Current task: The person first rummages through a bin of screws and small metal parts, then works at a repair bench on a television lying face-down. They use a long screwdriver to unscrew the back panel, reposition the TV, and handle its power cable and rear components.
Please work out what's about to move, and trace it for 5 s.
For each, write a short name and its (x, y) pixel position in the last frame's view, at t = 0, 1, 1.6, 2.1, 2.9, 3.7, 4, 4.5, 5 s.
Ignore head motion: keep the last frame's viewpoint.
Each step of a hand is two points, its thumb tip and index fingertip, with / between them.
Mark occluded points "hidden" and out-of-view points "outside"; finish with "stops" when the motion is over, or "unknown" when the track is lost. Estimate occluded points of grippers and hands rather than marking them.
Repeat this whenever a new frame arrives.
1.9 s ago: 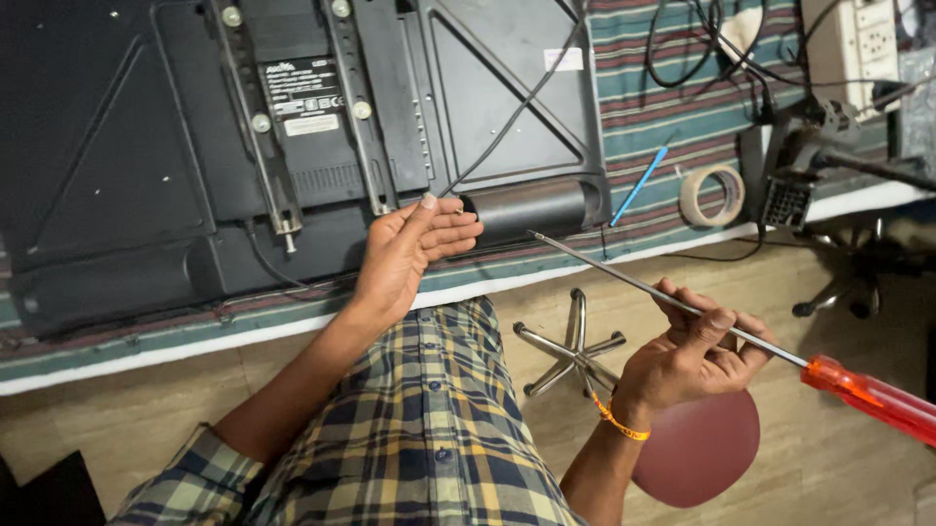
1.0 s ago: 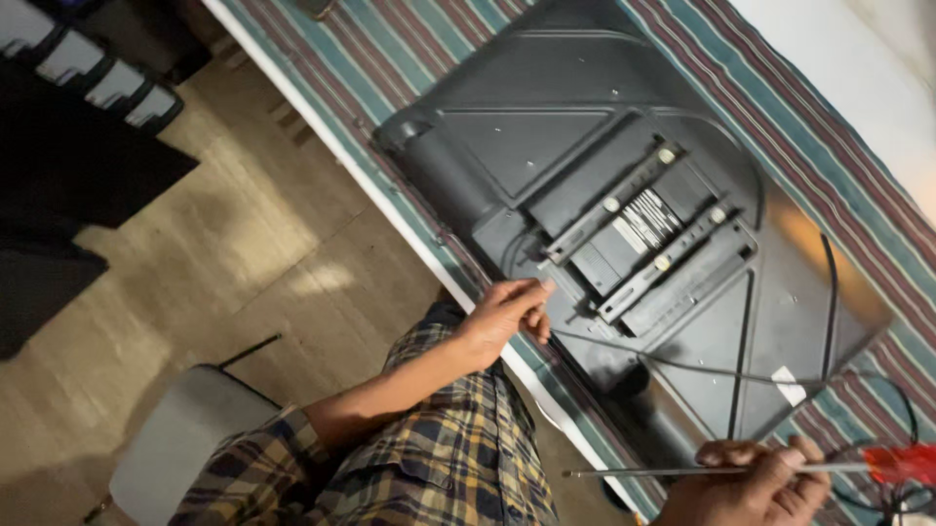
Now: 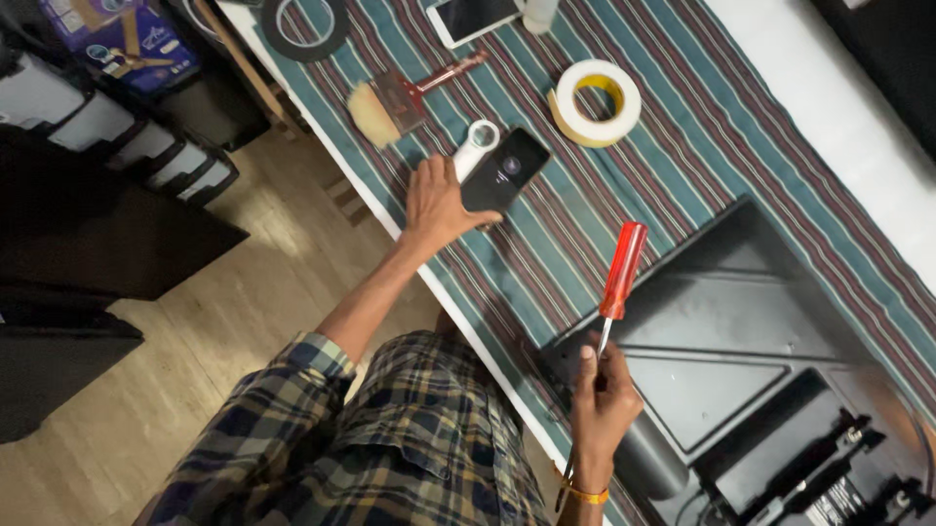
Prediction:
black flat-screen television: (760, 402) (760, 402) (760, 402) (760, 402) (760, 402) (760, 402) (760, 402) (707, 413) (708, 404)
long red-handled screwdriver: (607, 324) (540, 237) (510, 199) stops
white tape roll with yellow core: (595, 102) (595, 102) (642, 10) (582, 44) (582, 44) (582, 44) hidden hidden hidden
black smartphone: (505, 172) (477, 104) (483, 115) (483, 115) (487, 96) (477, 145) (477, 145) hidden hidden
white handheld magnifier: (471, 152) (431, 95) (431, 95) (431, 95) (431, 95) (431, 95) hidden hidden hidden
left hand: (496, 221)/(448, 169) (516, 164)/(483, 110) (622, 64)/(630, 23) (610, 139)/(616, 115) (488, 137)/(493, 135) (426, 197)/(416, 183) (488, 299)/(493, 273) (516, 294)/(501, 279) (508, 249)/(483, 259)
right hand: (587, 348)/(594, 337) (528, 268)/(542, 253) (519, 296)/(525, 282) (507, 301)/(513, 288) (526, 310)/(530, 297) (427, 280)/(439, 258) (555, 416)/(570, 403) outside outside

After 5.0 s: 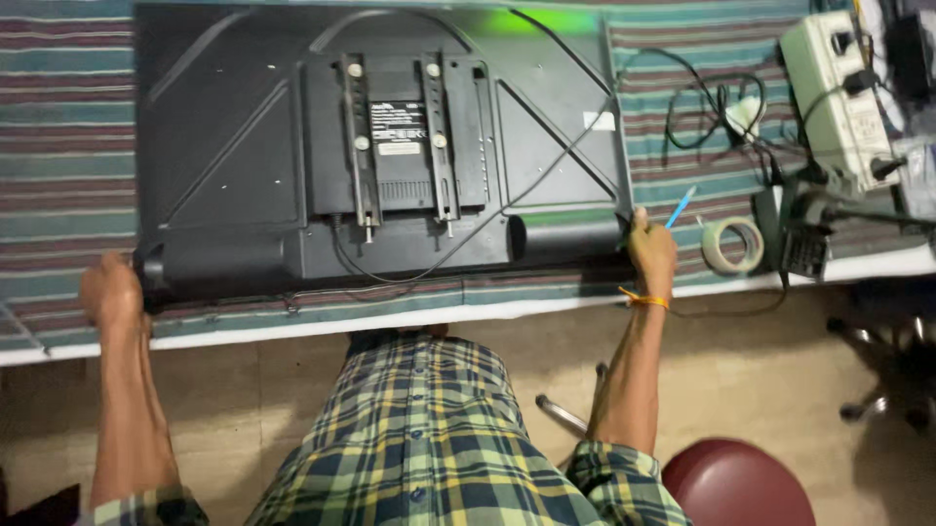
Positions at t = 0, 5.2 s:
black flat-screen television: (383, 153) outside
right hand: (639, 197)/(639, 229) outside

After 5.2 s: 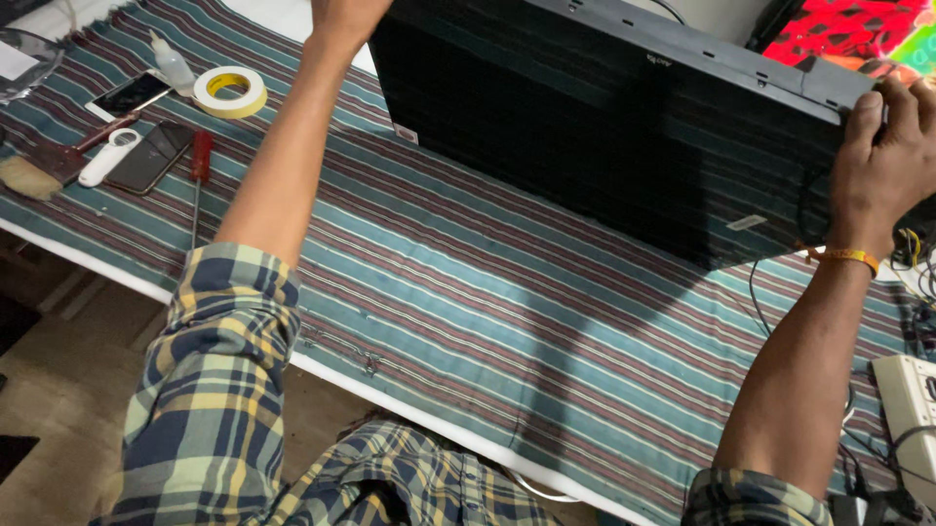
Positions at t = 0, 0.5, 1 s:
right hand: (875, 113)/(883, 89) (881, 96)/(873, 93) (871, 86)/(856, 93)

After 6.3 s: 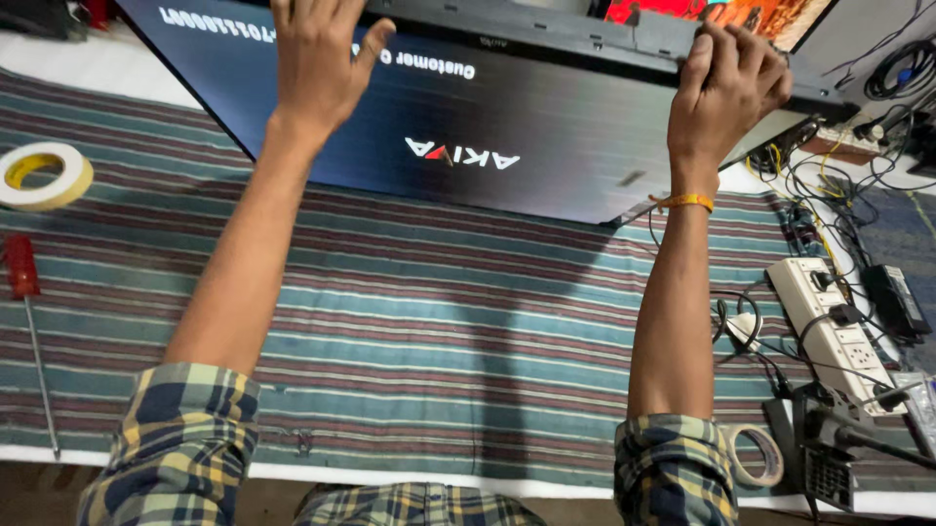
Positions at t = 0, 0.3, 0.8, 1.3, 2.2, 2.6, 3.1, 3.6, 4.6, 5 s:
black flat-screen television: (475, 117) (463, 110) (460, 121) (466, 126) (455, 133) (499, 197) (424, 303) (426, 311) (420, 304) (420, 304)
right hand: (706, 45)/(706, 23) (711, 67)/(707, 52) (723, 80)/(715, 72) (731, 91)/(723, 79) (722, 106)/(719, 94) (669, 220)/(694, 195) (660, 454)/(673, 448) (646, 470)/(645, 469) (701, 423)/(716, 419) (710, 416)/(721, 424)

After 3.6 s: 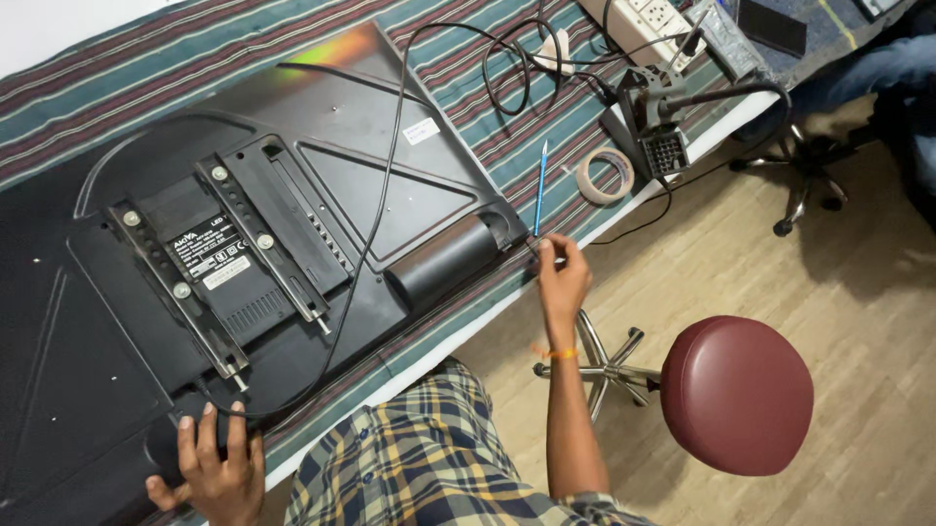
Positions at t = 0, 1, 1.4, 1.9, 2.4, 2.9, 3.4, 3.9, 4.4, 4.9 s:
black flat-screen television: (219, 278) (201, 280) stops
left hand: (255, 404)/(238, 385) (260, 404)/(247, 383) (275, 403)/(264, 378) (291, 387)/(283, 369) (291, 385)/(289, 363) (282, 386)/(289, 361) (292, 385)/(288, 365) (295, 388)/(287, 370) stops
right hand: (541, 237)/(541, 235) (564, 165)/(575, 153) (570, 153)/(581, 154) (583, 140)/(591, 140) (500, 156)/(499, 148) (445, 167)/(446, 164) (449, 169)/(452, 174) (460, 166)/(457, 151) (443, 180)/(441, 170) (452, 174)/(451, 180)

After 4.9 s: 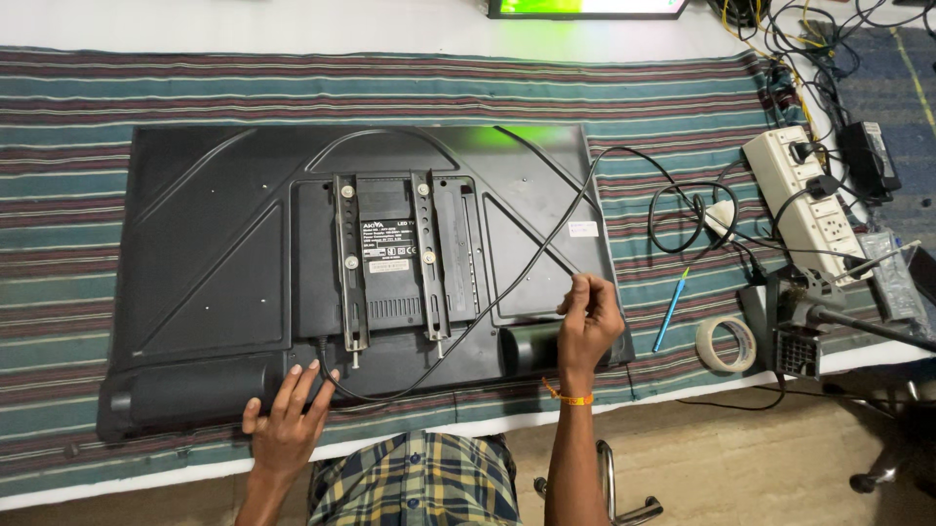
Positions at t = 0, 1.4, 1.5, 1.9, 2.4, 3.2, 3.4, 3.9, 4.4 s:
right hand: (581, 276)/(575, 280) (557, 275)/(562, 263) (558, 274)/(562, 263) (564, 273)/(567, 263) (567, 277)/(569, 264) (575, 277)/(577, 267) (595, 280)/(581, 288) (588, 286)/(568, 309) (572, 278)/(567, 277)

